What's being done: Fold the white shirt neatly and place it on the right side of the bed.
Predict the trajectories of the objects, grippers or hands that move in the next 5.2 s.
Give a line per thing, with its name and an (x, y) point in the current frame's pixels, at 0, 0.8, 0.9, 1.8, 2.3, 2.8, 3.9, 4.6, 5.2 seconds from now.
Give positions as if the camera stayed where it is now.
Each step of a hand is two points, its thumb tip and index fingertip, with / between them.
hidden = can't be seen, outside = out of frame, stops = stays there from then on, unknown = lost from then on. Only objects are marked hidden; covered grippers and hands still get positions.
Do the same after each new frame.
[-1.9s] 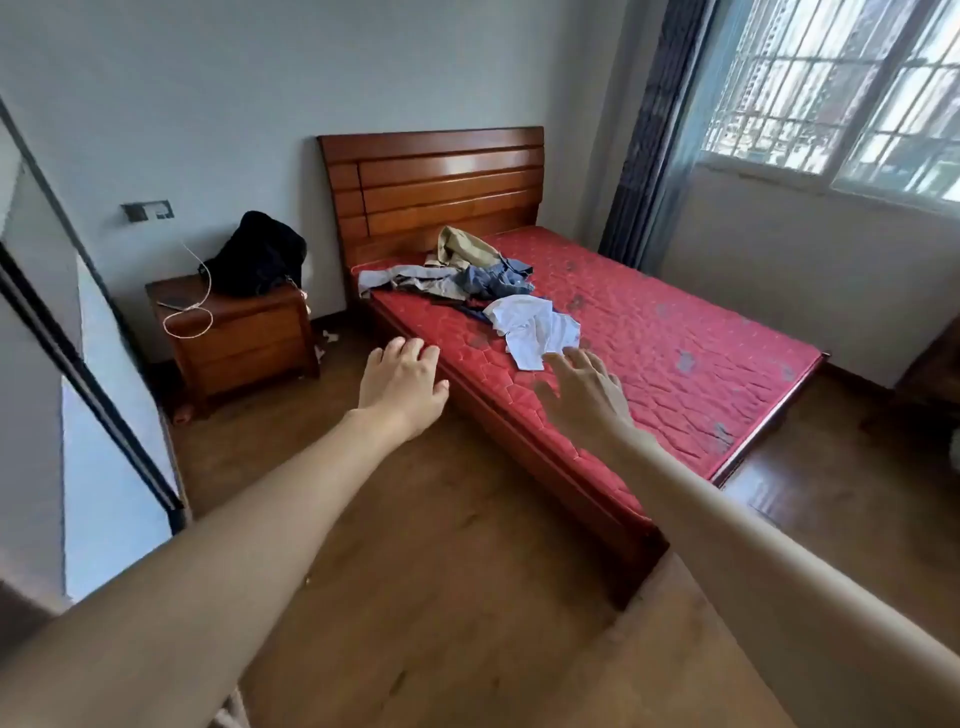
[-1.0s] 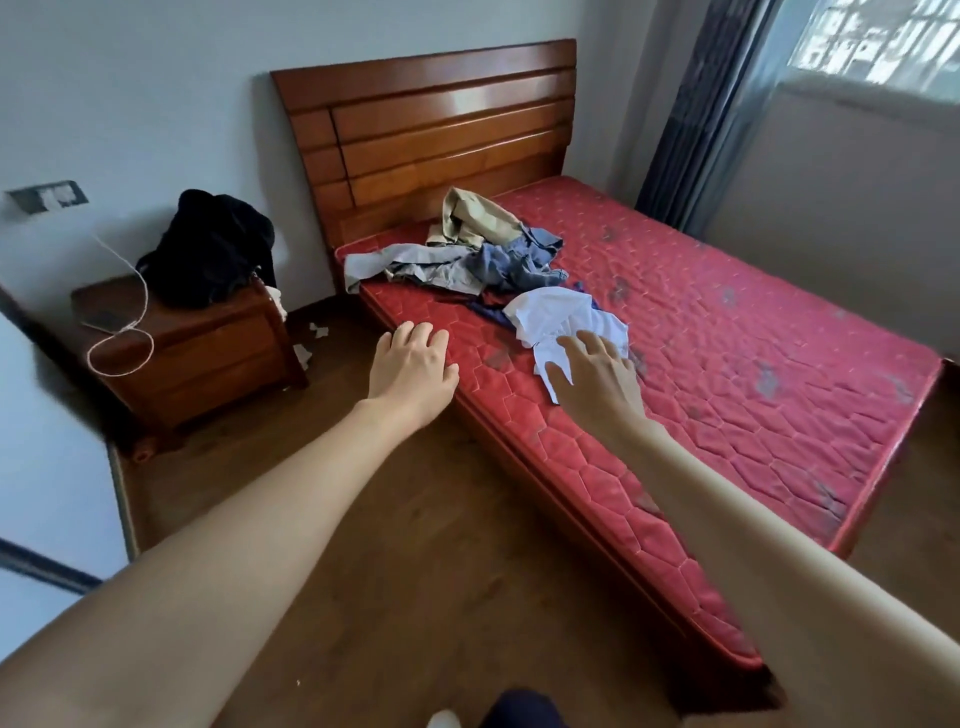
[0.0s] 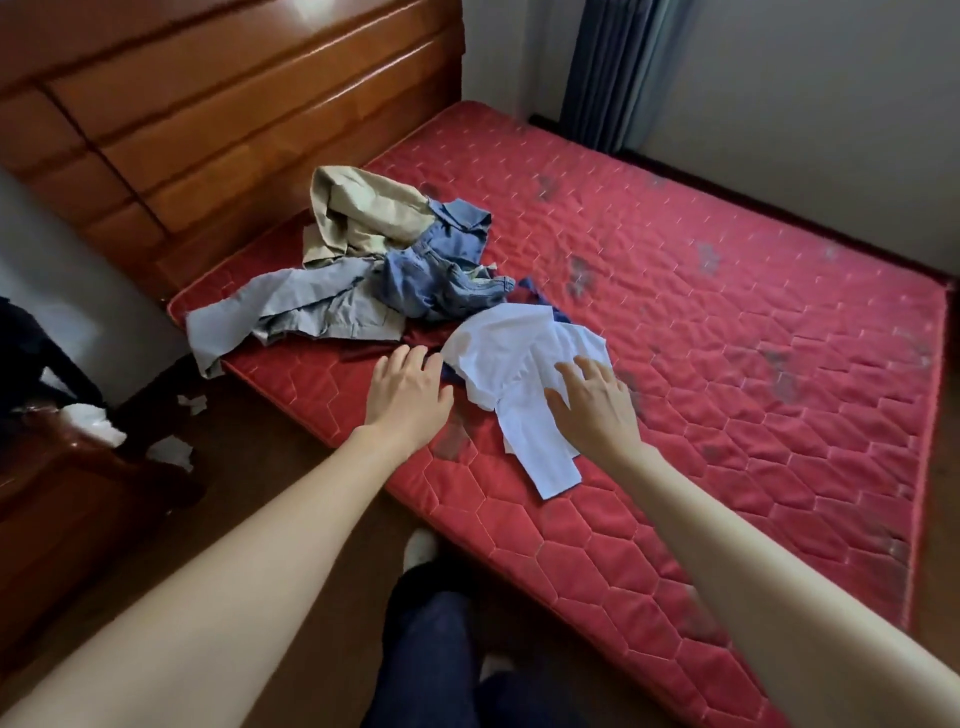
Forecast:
white long-sleeved shirt: (525, 375) (525, 375) (525, 375) (520, 350) (571, 205) (576, 16) (631, 28) (565, 35) (545, 51)
left hand: (447, 380)/(436, 350) (486, 346)/(492, 334) (478, 372)/(483, 357) (503, 300)/(504, 301) outside outside outside outside outside
right hand: (551, 388)/(560, 362) (548, 357)/(557, 346) (526, 378)/(535, 367) (529, 323)/(531, 322) (668, 35)/(657, 19) outside outside outside outside

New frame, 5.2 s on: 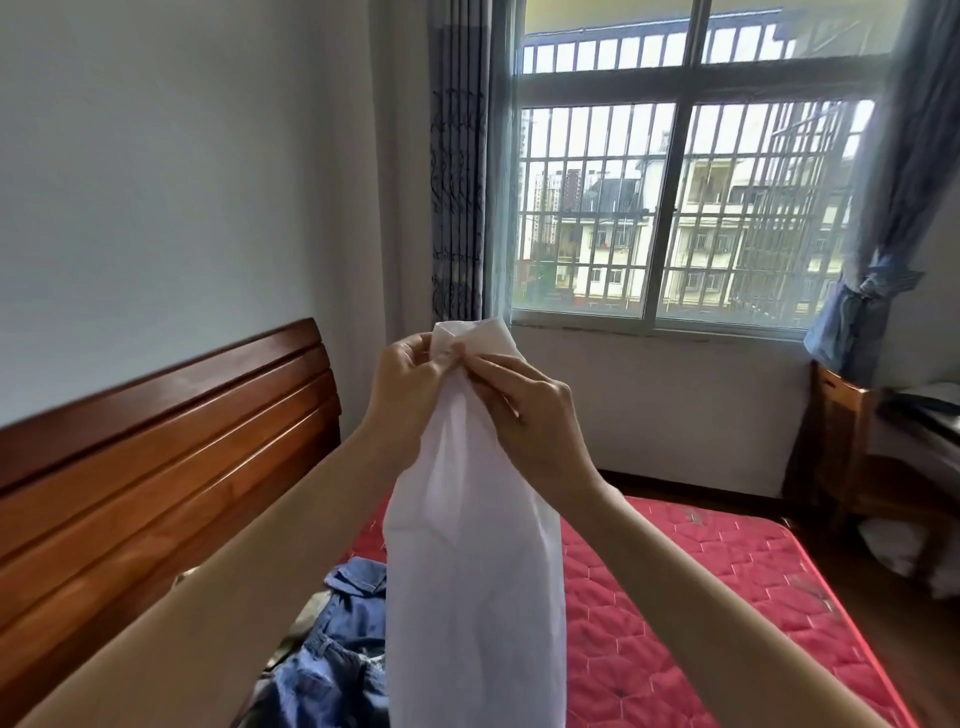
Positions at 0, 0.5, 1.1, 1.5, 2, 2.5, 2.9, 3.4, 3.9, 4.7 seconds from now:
white long-sleeved shirt: (474, 548) (469, 551) (454, 575) (485, 612) (504, 567) (552, 572) (563, 550) (554, 592) (651, 689) outside
left hand: (460, 341)/(463, 341) (459, 355)/(480, 358) (472, 385)/(483, 362) (480, 435)/(460, 390) (420, 459)/(403, 447) (564, 508)/(498, 470) (479, 522)/(467, 470) (471, 488)/(469, 496) (536, 609)/(527, 595) outside
right hand: (482, 381)/(470, 356) (476, 378)/(500, 366) (455, 369)/(453, 330) (479, 375)/(477, 370) (556, 321)/(557, 325) (532, 314)/(535, 316) (574, 323)/(576, 323) (622, 348)/(624, 344) (766, 474)/(770, 471) outside

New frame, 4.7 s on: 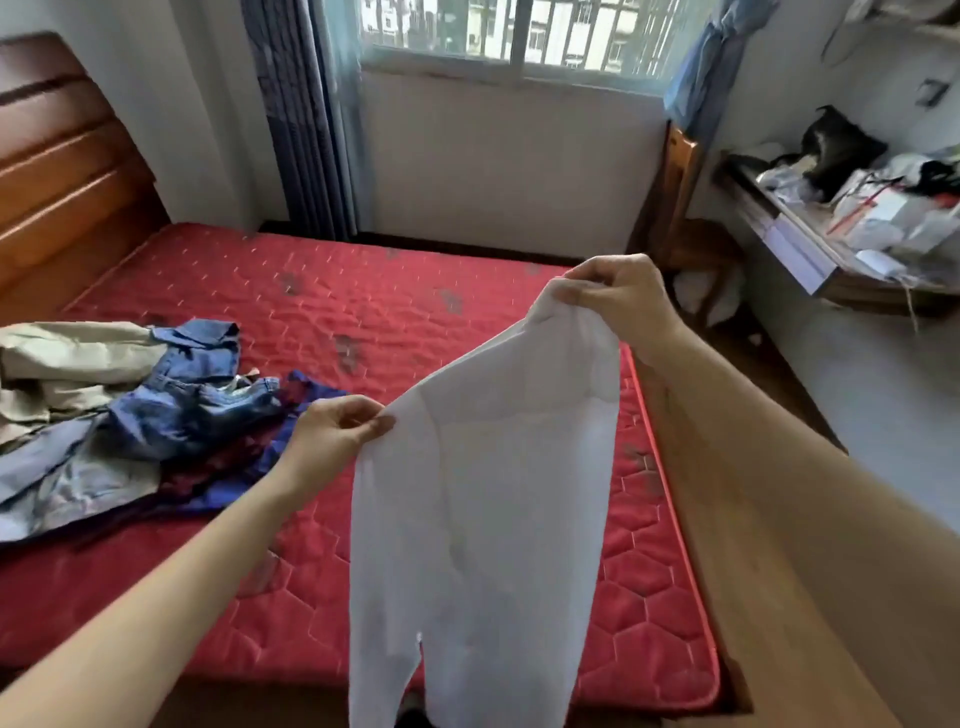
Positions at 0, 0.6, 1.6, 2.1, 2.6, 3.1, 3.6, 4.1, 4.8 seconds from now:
white long-sleeved shirt: (492, 510) (477, 527) (478, 487) stops
left hand: (392, 422)/(392, 423) (431, 441)/(434, 438) (456, 415)/(446, 406) (469, 422)/(459, 413) (455, 564)/(453, 540) (462, 540)/(461, 554) (456, 593)/(458, 599) (480, 563)/(471, 541) (462, 486)/(457, 469)
right hand: (553, 288)/(558, 285) (515, 390)/(513, 386) (485, 397)/(489, 382) (498, 435)/(501, 420) (534, 560)/(541, 538) (541, 540)/(545, 545) (553, 595)/(556, 600) (515, 566)/(516, 546) (525, 480)/(531, 469)

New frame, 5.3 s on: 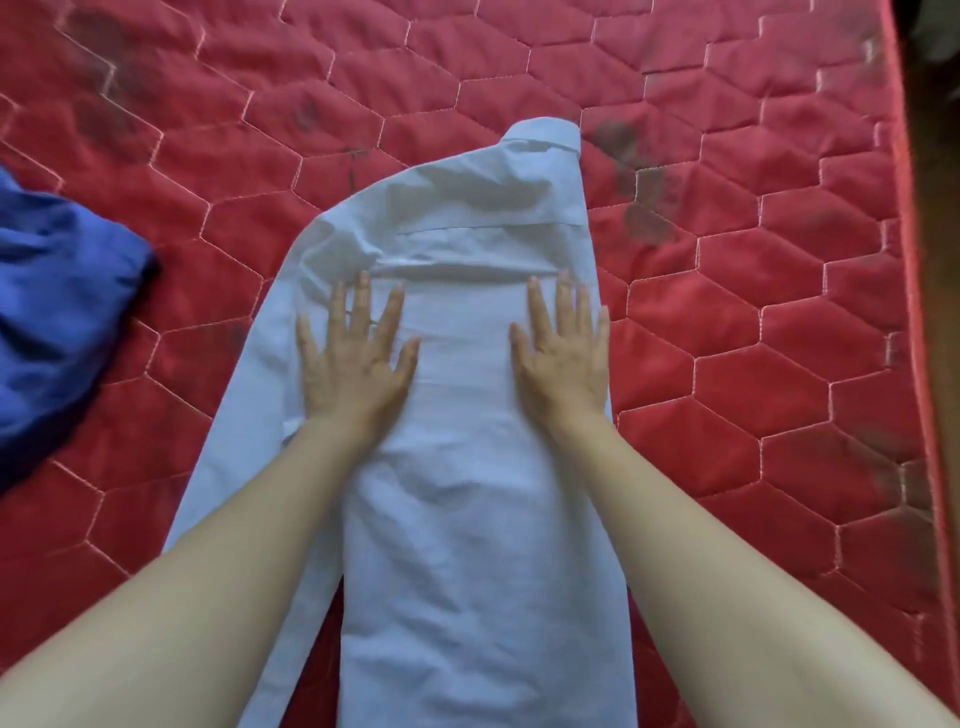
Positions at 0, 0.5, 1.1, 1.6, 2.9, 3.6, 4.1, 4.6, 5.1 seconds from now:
white long-sleeved shirt: (458, 458) (458, 458) (458, 458) (458, 458) (280, 517) (371, 433) stops
left hand: (408, 343)/(389, 289) (431, 272)/(425, 223) (278, 543)/(265, 475) outside/(118, 682) outside outside (263, 489)/(267, 415) (177, 488)/(209, 421) (303, 355)/(295, 293)
right hand: (520, 329)/(538, 281) (469, 262)/(473, 217) (402, 536)/(414, 473) outside/(292, 690) outside (28, 637)/(87, 585) (393, 446)/(422, 395) (407, 458)/(432, 408) (357, 299)/(369, 256)

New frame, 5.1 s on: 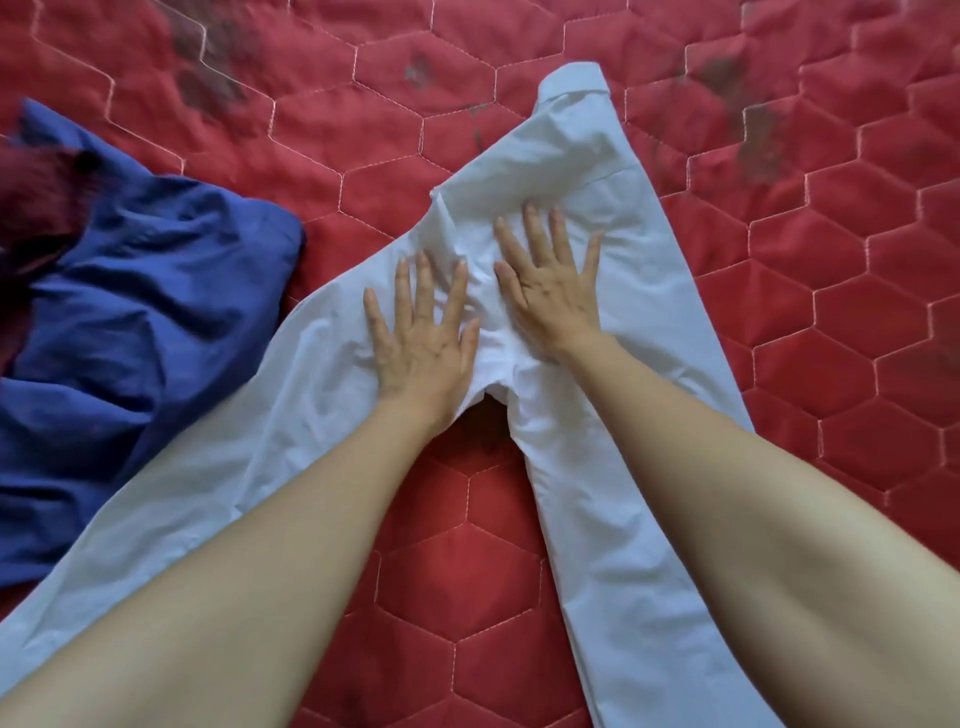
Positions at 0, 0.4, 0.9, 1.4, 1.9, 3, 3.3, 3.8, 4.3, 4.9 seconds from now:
white long-sleeved shirt: (547, 390) (547, 390) (547, 390) (547, 390) (547, 390) (387, 650) (689, 521) (641, 374) (614, 405) (614, 405)
left hand: (468, 321)/(453, 260) (448, 328)/(419, 280) (532, 281)/(530, 229) (308, 428)/(295, 374) (181, 526)/(147, 476) outside (457, 496)/(451, 462) (907, 334)/(914, 317) (730, 401)/(715, 344) (579, 441)/(555, 398)
right hand: (504, 262)/(506, 217) (538, 238)/(558, 196) (537, 246)/(558, 198) (535, 240)/(555, 199) (304, 428)/(307, 369) outside (525, 579)/(542, 586) outside/(954, 392) (793, 376)/(793, 329) (488, 318)/(463, 271)

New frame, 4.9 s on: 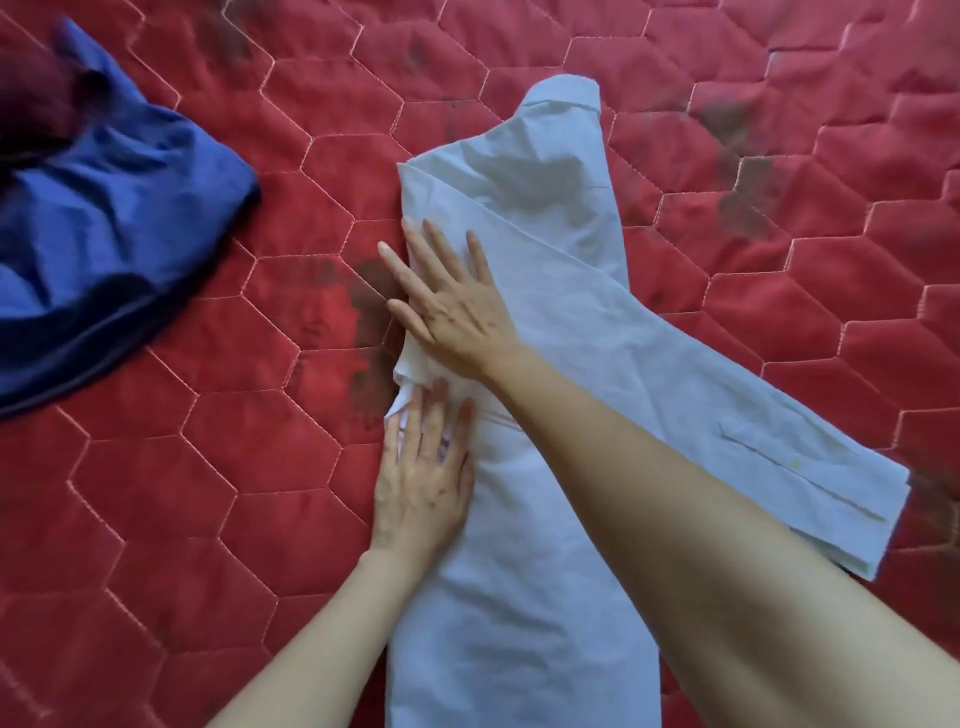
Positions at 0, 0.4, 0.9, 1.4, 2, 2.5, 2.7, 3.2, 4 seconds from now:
white long-sleeved shirt: (510, 428) (510, 428) (510, 428) (510, 428) (526, 417) (562, 452) (545, 451) (526, 450) (522, 449)
left hand: (464, 445)/(457, 397) (464, 454)/(461, 400) (480, 437)/(476, 395) (461, 263)/(446, 211) (505, 401)/(511, 352) (519, 437)/(523, 382) (499, 416)/(511, 376) (465, 510)/(488, 457) (477, 549)/(478, 489)
right hand: (400, 300)/(395, 252) (415, 228)/(418, 179) (589, 355)/(607, 312) (589, 355)/(607, 309) (816, 478)/(926, 492) (805, 503)/(814, 499) (546, 620)/(539, 603) (472, 592)/(473, 569) (563, 382)/(591, 331)

